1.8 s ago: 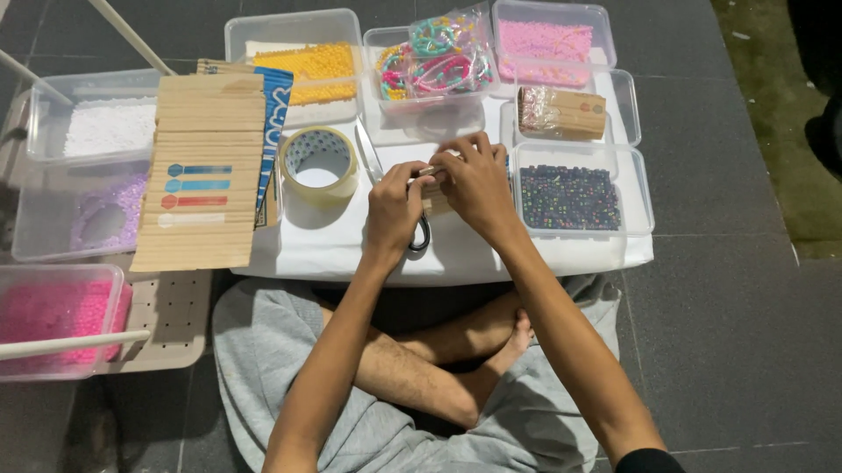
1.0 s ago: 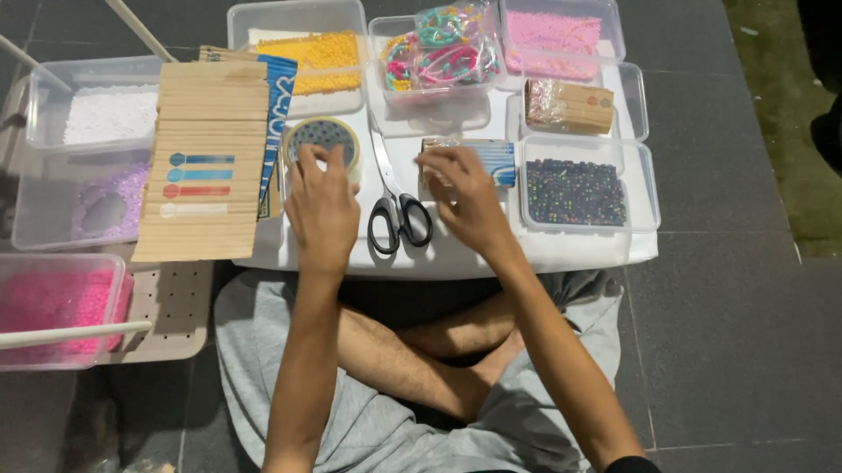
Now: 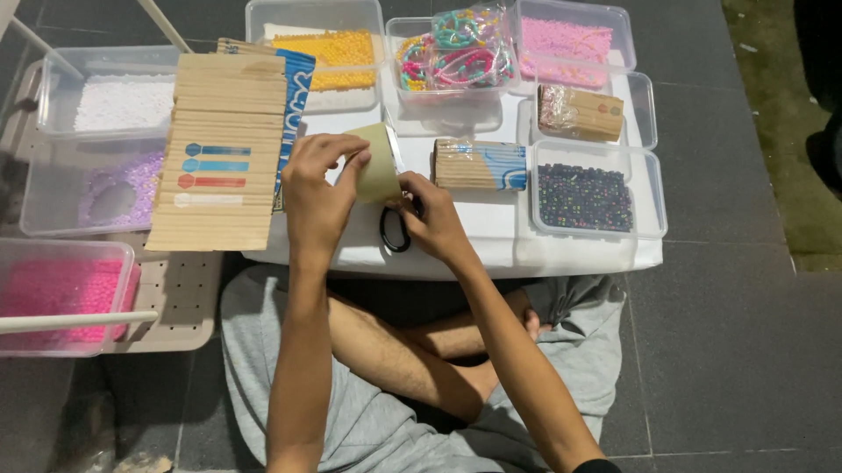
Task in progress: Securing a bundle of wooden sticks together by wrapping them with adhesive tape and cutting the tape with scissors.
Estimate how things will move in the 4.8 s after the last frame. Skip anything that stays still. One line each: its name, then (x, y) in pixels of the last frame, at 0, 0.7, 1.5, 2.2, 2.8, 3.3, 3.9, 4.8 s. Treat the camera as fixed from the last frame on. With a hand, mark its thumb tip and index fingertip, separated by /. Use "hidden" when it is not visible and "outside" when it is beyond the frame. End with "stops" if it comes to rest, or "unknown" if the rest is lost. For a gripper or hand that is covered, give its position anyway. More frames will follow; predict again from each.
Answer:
roll of clear tape: (374, 163) (365, 188) (376, 174) (372, 170) (373, 169) (370, 154) (372, 145) (373, 177)
left hand: (372, 153)/(370, 146) (389, 167)/(382, 158) (372, 144)/(371, 160) (353, 153)/(361, 102) (381, 163)/(363, 119) (395, 165)/(394, 172) (383, 126)/(384, 128) (392, 136)/(390, 135)
right hand: (389, 201)/(386, 190) (397, 209)/(384, 207) (388, 207)/(384, 201) (400, 211)/(387, 196) (386, 204)/(387, 193) (389, 203)/(387, 188) (373, 215)/(382, 181) (403, 245)/(420, 200)

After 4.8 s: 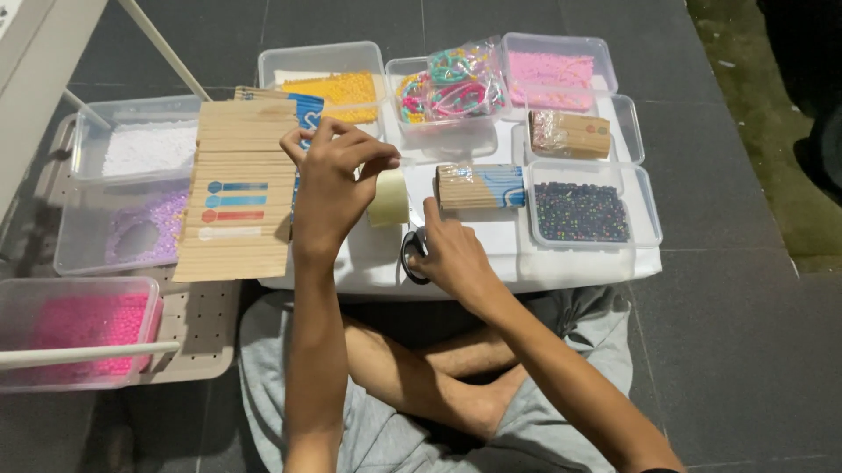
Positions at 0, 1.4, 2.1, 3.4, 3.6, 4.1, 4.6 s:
roll of clear tape: (387, 197) (384, 207) (397, 187) (352, 176) stops
black-handled scissors: (414, 234) (467, 190) (474, 168) (446, 232) stops
left hand: (402, 158)/(400, 158) (405, 159)/(405, 159) (418, 204)/(367, 103) (451, 186)/(443, 166) (461, 196)/(453, 170) (469, 169)/(451, 133) (467, 191)/(443, 170)
right hand: (414, 260)/(429, 216) (467, 247)/(480, 183) (467, 215)/(483, 174) (448, 204)/(449, 202) (462, 186)/(467, 182) (493, 168)/(489, 172) (501, 163)/(500, 171)

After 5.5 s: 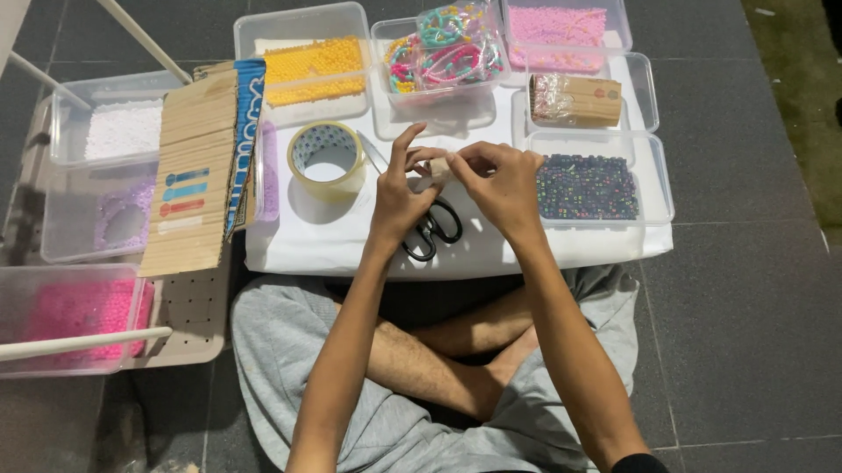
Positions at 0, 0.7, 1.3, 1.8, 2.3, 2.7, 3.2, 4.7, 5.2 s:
roll of clear tape: (326, 162) (326, 162) (326, 162) (326, 162) (326, 162) (326, 162) (322, 154) (392, 176) (374, 180)
black-handled scissors: (424, 221) (424, 221) (424, 221) (424, 221) (424, 221) (424, 221) (424, 221) (424, 221) (403, 218)
ribbed brown bundle with blue print: (458, 168) (465, 169) (462, 165) (465, 162) (465, 164) (473, 159) (462, 168) stops
left hand: (442, 180)/(423, 123) (442, 174)/(423, 132) (440, 167)/(423, 137) (431, 173)/(430, 161) (421, 174)/(427, 155) (422, 191)/(427, 144) (349, 195)/(374, 169) (391, 152)/(395, 154) (374, 144)/(374, 140)
right hand: (451, 159)/(456, 165) (441, 157)/(452, 155) (437, 171)/(427, 160) (434, 185)/(422, 153) (436, 170)/(423, 154) (435, 164)/(425, 153) (432, 197)/(415, 177) (386, 197)/(395, 201) (412, 239)/(431, 209)

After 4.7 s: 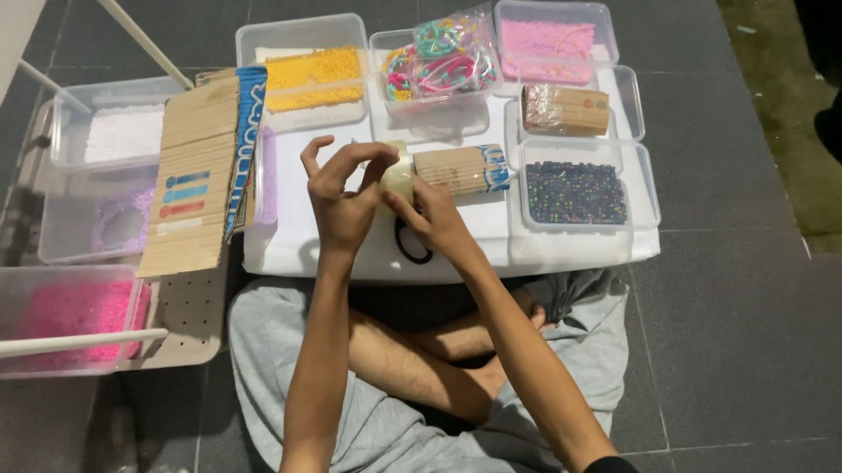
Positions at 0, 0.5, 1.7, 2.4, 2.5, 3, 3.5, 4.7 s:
roll of clear tape: (396, 176) (379, 180) (367, 183) (383, 199) (380, 199) (377, 205) (384, 197) (361, 166)
black-handled scissors: (410, 234) (411, 218) (471, 192) (483, 186) (480, 187) (467, 190) (456, 183) (470, 164)
left hand: (394, 153)/(399, 156) (378, 145)/(378, 141) (374, 143)/(371, 143) (402, 151)/(397, 147) (403, 154)/(398, 151) (406, 157)/(403, 153) (398, 156)/(401, 152) (386, 183)/(340, 104)
right hand: (388, 198)/(397, 202) (413, 239)/(431, 210) (466, 251)/(487, 190) (485, 247)/(503, 180) (479, 247)/(497, 181) (464, 241)/(482, 183) (448, 243)/(472, 184) (445, 200)/(475, 176)

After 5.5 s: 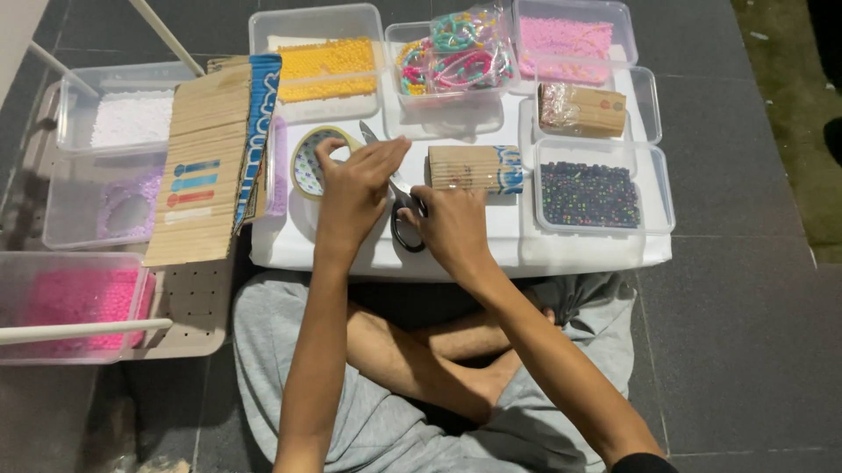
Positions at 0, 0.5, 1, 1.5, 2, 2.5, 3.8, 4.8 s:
black-handled scissors: (399, 200) (432, 207) stops
left hand: (383, 176)/(416, 140) (434, 162)/(428, 138) (456, 162)/(443, 139) (439, 155)/(434, 124) (438, 170)/(417, 132) (441, 157)/(424, 133) (445, 164)/(443, 149) (443, 166)/(439, 146)
right hand: (408, 213)/(413, 200) (440, 158)/(436, 149) (464, 154)/(469, 155) (497, 175)/(497, 185) (452, 147)/(464, 144) (448, 147)/(458, 145) (452, 152)/(449, 151) (451, 159)/(450, 146)

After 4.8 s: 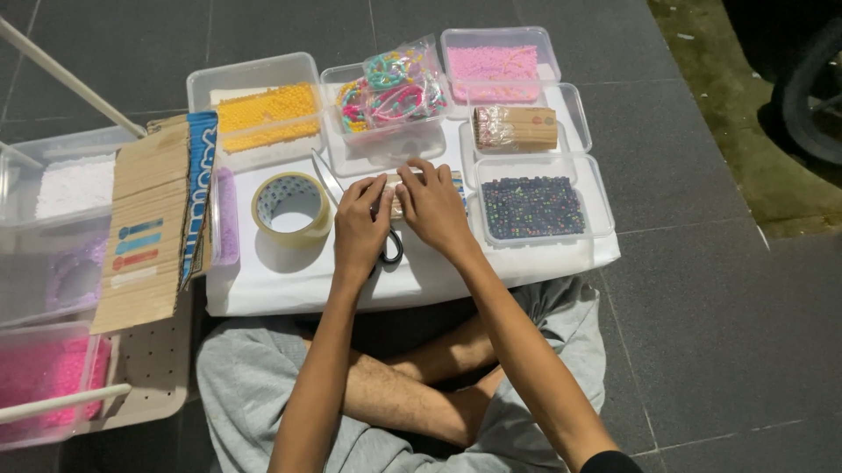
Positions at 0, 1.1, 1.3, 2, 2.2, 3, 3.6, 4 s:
roll of clear tape: (292, 210) (310, 175) (322, 184) (316, 205) (324, 206) (319, 199) stops
left hand: (391, 193)/(386, 174) (327, 200)/(308, 188) (331, 202)/(321, 192) (311, 188)/(310, 186) (320, 186)/(316, 191) (310, 206)/(325, 211) (319, 192)/(315, 175) (323, 197)/(311, 181)
right hand: (399, 186)/(398, 173) (373, 197)/(377, 174) (329, 221)/(333, 194) (339, 244)/(331, 234) (323, 245)/(333, 241) (325, 232)/(343, 240) stops

